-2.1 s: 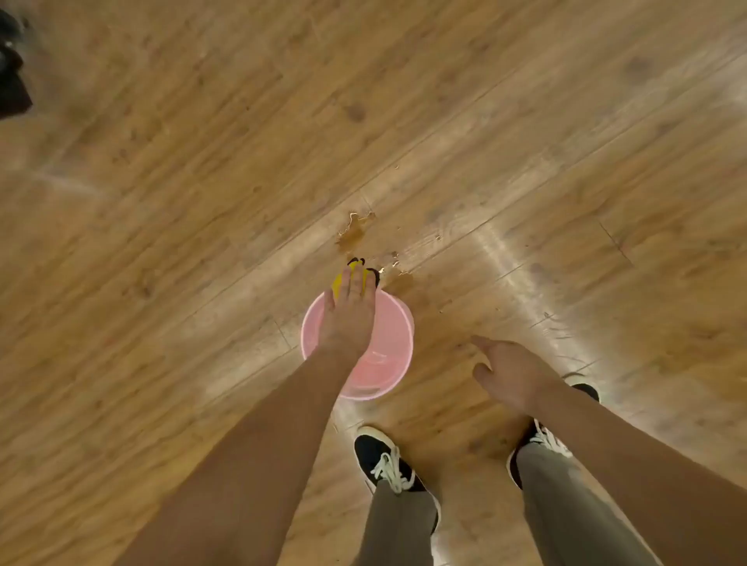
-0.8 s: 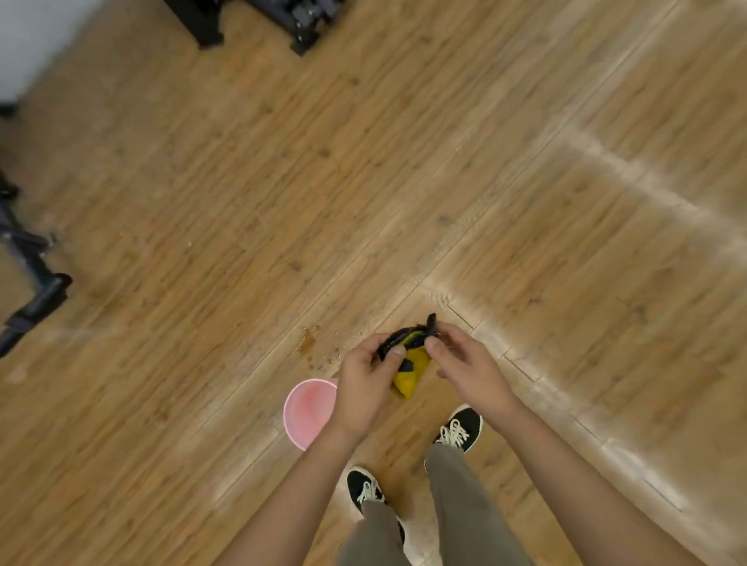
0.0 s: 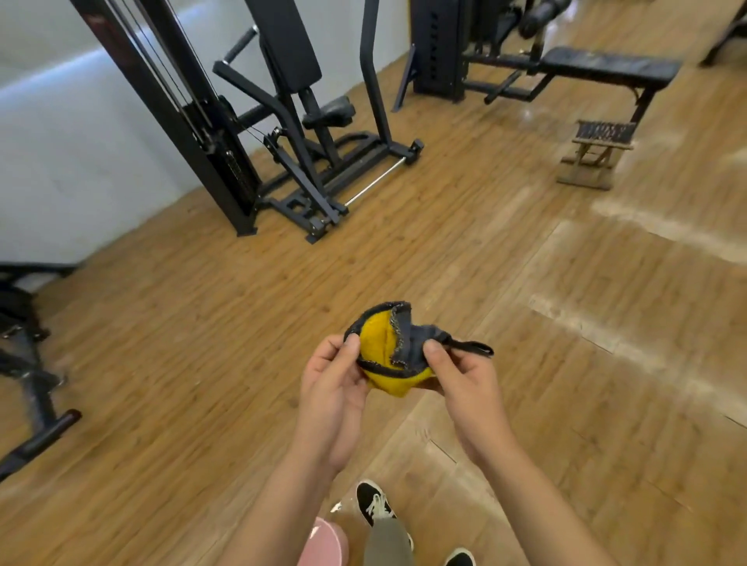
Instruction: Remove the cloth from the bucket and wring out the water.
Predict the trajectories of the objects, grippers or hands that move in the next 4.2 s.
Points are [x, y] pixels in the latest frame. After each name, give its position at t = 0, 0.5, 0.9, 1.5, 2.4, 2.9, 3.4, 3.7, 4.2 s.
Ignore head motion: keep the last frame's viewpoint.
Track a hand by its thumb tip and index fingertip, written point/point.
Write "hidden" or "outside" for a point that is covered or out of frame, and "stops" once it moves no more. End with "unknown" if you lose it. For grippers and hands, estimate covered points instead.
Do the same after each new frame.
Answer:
grey and yellow cloth: [399, 348] [405, 267] [390, 252] [383, 254] [413, 204] [397, 216] [382, 232] [391, 236] [436, 225]
left hand: [359, 338]/[359, 348] [343, 280]/[321, 282] [354, 247]/[355, 257] [353, 192]/[383, 224] [376, 208]/[376, 182] [358, 189]/[367, 202] [376, 212]/[385, 222] [384, 226]/[384, 220] [415, 256]/[440, 228]
right hand: [430, 341]/[412, 342] [430, 246]/[407, 242] [433, 211]/[418, 217] [436, 209]/[409, 224] [458, 201]/[457, 166] [452, 186]/[446, 195] [400, 232]/[389, 211] [422, 217]/[422, 195] [444, 216]/[436, 214]

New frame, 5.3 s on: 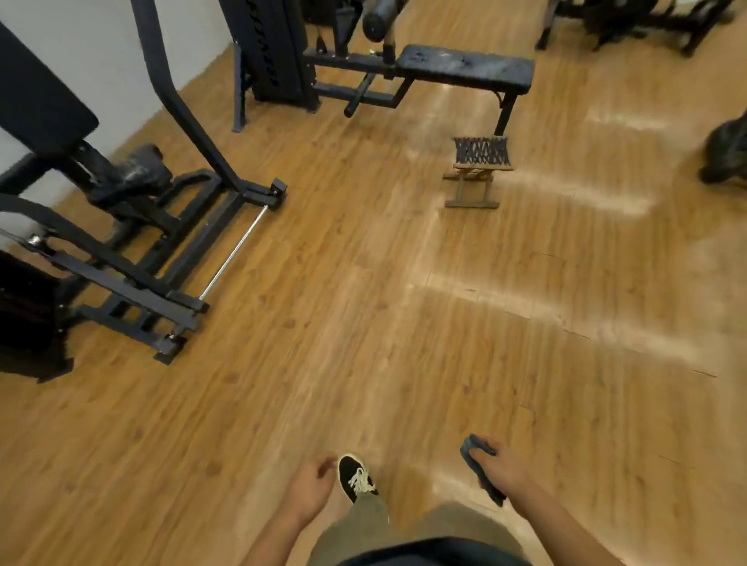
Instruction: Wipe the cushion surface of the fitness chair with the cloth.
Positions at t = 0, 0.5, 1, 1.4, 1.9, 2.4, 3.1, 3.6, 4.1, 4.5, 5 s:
grey and yellow cloth: [480, 466] [477, 264] [484, 137] [500, 73] [516, 24] [512, 32] [527, 61] [534, 59] [530, 61] [529, 67] [528, 69]
left hand: [333, 470]/[347, 464] [345, 274]/[348, 272] [393, 128]/[396, 127] [414, 64]/[417, 67] [433, 50]/[437, 51] [459, 39]/[460, 44] [477, 65]/[476, 64] stops
right hand: [471, 452]/[469, 458] [475, 255]/[471, 260] [482, 130]/[479, 135] [499, 68]/[500, 71] [514, 18]/[514, 23] [515, 26]/[518, 29] [523, 61]/[528, 56] [535, 58]/[537, 54] [530, 62]/[528, 63] [527, 71]/[531, 63] [526, 73]/[530, 66]

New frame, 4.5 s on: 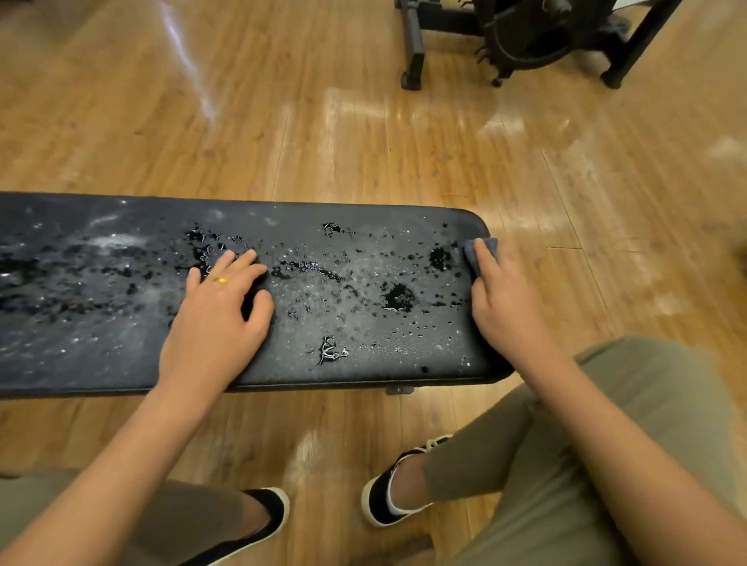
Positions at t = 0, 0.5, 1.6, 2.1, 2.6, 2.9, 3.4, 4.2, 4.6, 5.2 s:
grey and yellow cloth: [479, 256] [483, 274] [480, 295] [462, 231] [458, 230] [462, 271] [447, 211] [449, 231] [453, 279] [455, 299]
right hand: [478, 275]/[480, 239] [481, 292]/[483, 256] [476, 311]/[480, 273] [460, 240]/[463, 219] [458, 235]/[462, 212] [461, 284]/[467, 254] [452, 216]/[449, 197] [451, 239]/[453, 217] [456, 289]/[458, 259] [460, 312]/[461, 280]

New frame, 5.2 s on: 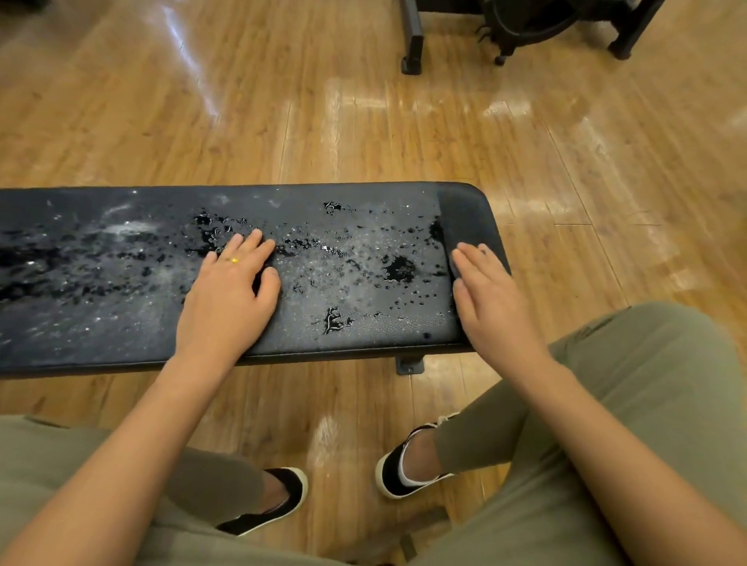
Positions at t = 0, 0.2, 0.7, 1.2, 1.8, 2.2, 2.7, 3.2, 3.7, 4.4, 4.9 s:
grey and yellow cloth: [455, 268] [442, 219] [450, 272] [439, 219] [439, 268] [434, 227] [436, 238] [434, 243] [429, 242] [436, 301] [414, 183]
right hand: [460, 280]/[460, 250] [449, 226]/[445, 208] [456, 284]/[451, 256] [448, 229]/[442, 213] [444, 280]/[442, 248] [443, 234]/[440, 222] [445, 247]/[439, 232] [442, 253]/[434, 234] [437, 251]/[428, 231] [445, 315]/[439, 282] [424, 184]/[419, 188]

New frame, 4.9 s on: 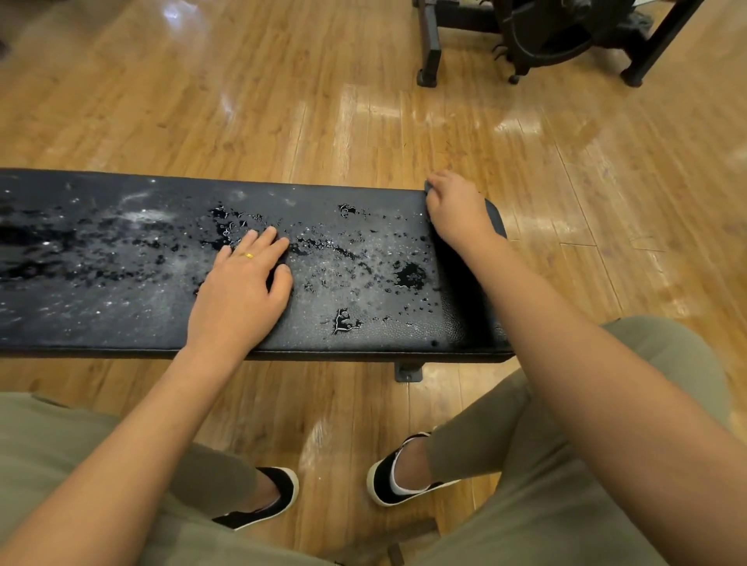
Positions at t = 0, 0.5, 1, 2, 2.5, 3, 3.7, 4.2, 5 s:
grey and yellow cloth: [428, 191] [431, 228] [433, 285] [422, 205] [422, 214] [424, 238] [420, 193] [416, 211] [417, 251]
right hand: [438, 193]/[433, 197] [437, 232]/[433, 216] [441, 296]/[436, 270] [432, 209]/[428, 215] [432, 219]/[427, 216] [431, 243]/[427, 237] [430, 198]/[425, 199] [425, 216]/[419, 220] [426, 260]/[416, 246]

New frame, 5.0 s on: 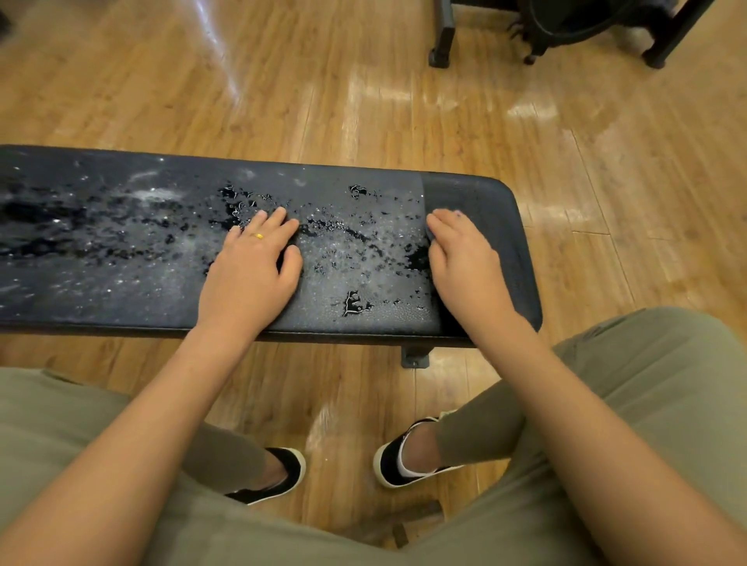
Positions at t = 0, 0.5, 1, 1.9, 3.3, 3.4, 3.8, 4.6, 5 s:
grey and yellow cloth: [430, 233] [429, 252] [426, 206] [414, 182] [416, 286] [417, 297] [412, 250] [404, 170] [411, 236]
right hand: [439, 243]/[428, 229] [437, 262]/[429, 250] [439, 213]/[431, 216] [426, 186]/[419, 194] [424, 302]/[421, 272] [423, 317]/[420, 285] [420, 201]/[416, 210] [403, 178]/[409, 186] [405, 256]/[413, 220]

